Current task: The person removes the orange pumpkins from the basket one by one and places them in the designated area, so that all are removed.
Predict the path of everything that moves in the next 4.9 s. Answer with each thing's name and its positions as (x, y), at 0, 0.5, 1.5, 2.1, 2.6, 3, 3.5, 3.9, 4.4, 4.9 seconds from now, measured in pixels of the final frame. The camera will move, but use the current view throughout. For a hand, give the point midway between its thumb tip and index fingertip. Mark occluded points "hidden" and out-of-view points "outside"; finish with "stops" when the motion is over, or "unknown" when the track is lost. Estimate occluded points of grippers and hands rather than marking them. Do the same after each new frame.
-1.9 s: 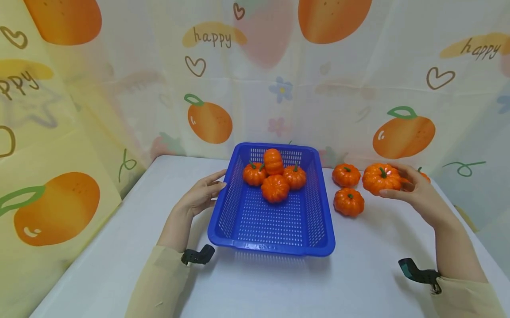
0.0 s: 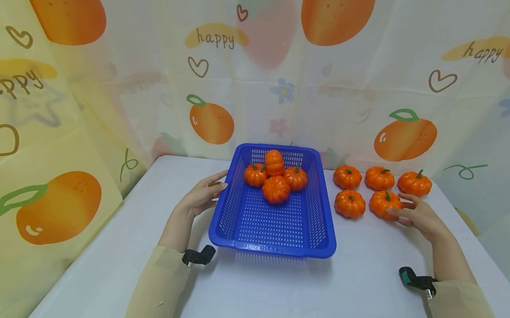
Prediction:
small orange pumpkin: (276, 190) (276, 190) (276, 190) (276, 190) (276, 190) (276, 190) (275, 190) (272, 199) (273, 195) (269, 171)
right hand: (388, 200) (392, 192) (342, 150) (294, 138) (273, 149) (268, 169) (264, 186) (266, 198) (268, 193) (262, 171)

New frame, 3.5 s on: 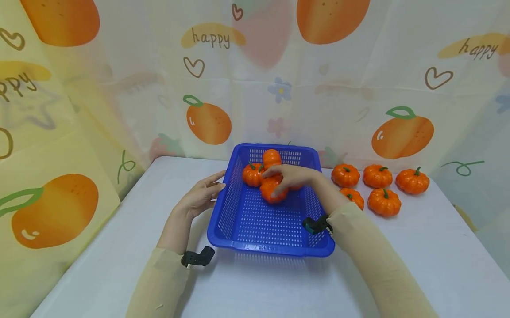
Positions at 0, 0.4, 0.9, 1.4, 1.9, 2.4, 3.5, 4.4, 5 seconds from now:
small orange pumpkin: (273, 190) (271, 199) (271, 195) (267, 170) (278, 147) (301, 131) (386, 154) (432, 194) (429, 205)
right hand: (262, 186) (264, 198) (266, 193) (260, 171) (271, 150) (299, 130) (380, 149) (425, 189) (426, 198)

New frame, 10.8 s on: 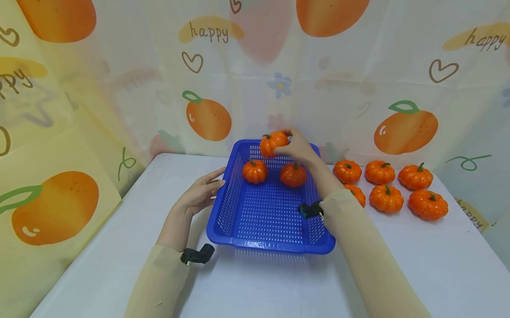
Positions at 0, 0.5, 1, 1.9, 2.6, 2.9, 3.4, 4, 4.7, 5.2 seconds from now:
small orange pumpkin: (274, 144) (281, 127) (307, 130) (354, 172) (363, 216) (362, 229) (360, 234) stops
right hand: (273, 141) (282, 126) (304, 129) (351, 171) (359, 212) (357, 224) (355, 228) (361, 224) (349, 177) (315, 124)

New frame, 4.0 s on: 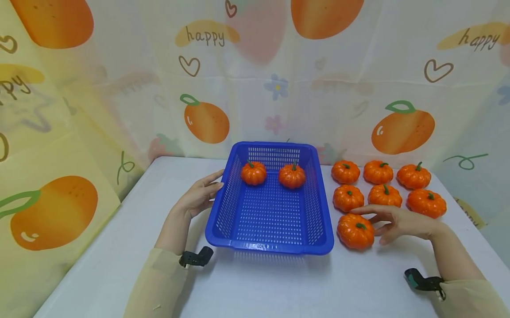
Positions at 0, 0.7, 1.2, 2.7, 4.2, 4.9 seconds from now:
small orange pumpkin: (292, 176) (292, 176) (292, 176) (287, 176) (283, 153) (329, 147)
right hand: (360, 224) (347, 177) (312, 125) (278, 171) (276, 149) (325, 144)

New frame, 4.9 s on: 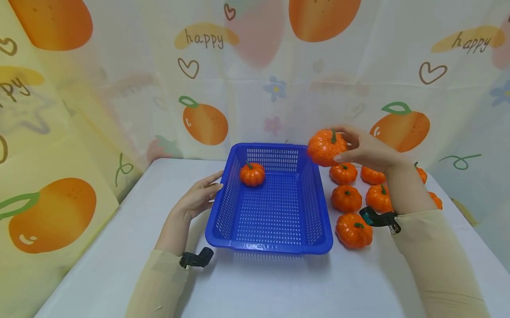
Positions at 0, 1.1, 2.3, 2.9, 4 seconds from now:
small orange pumpkin: (327, 148) (397, 212) (394, 231) stops
right hand: (323, 145) (393, 207) (393, 224) (394, 221) (334, 146)

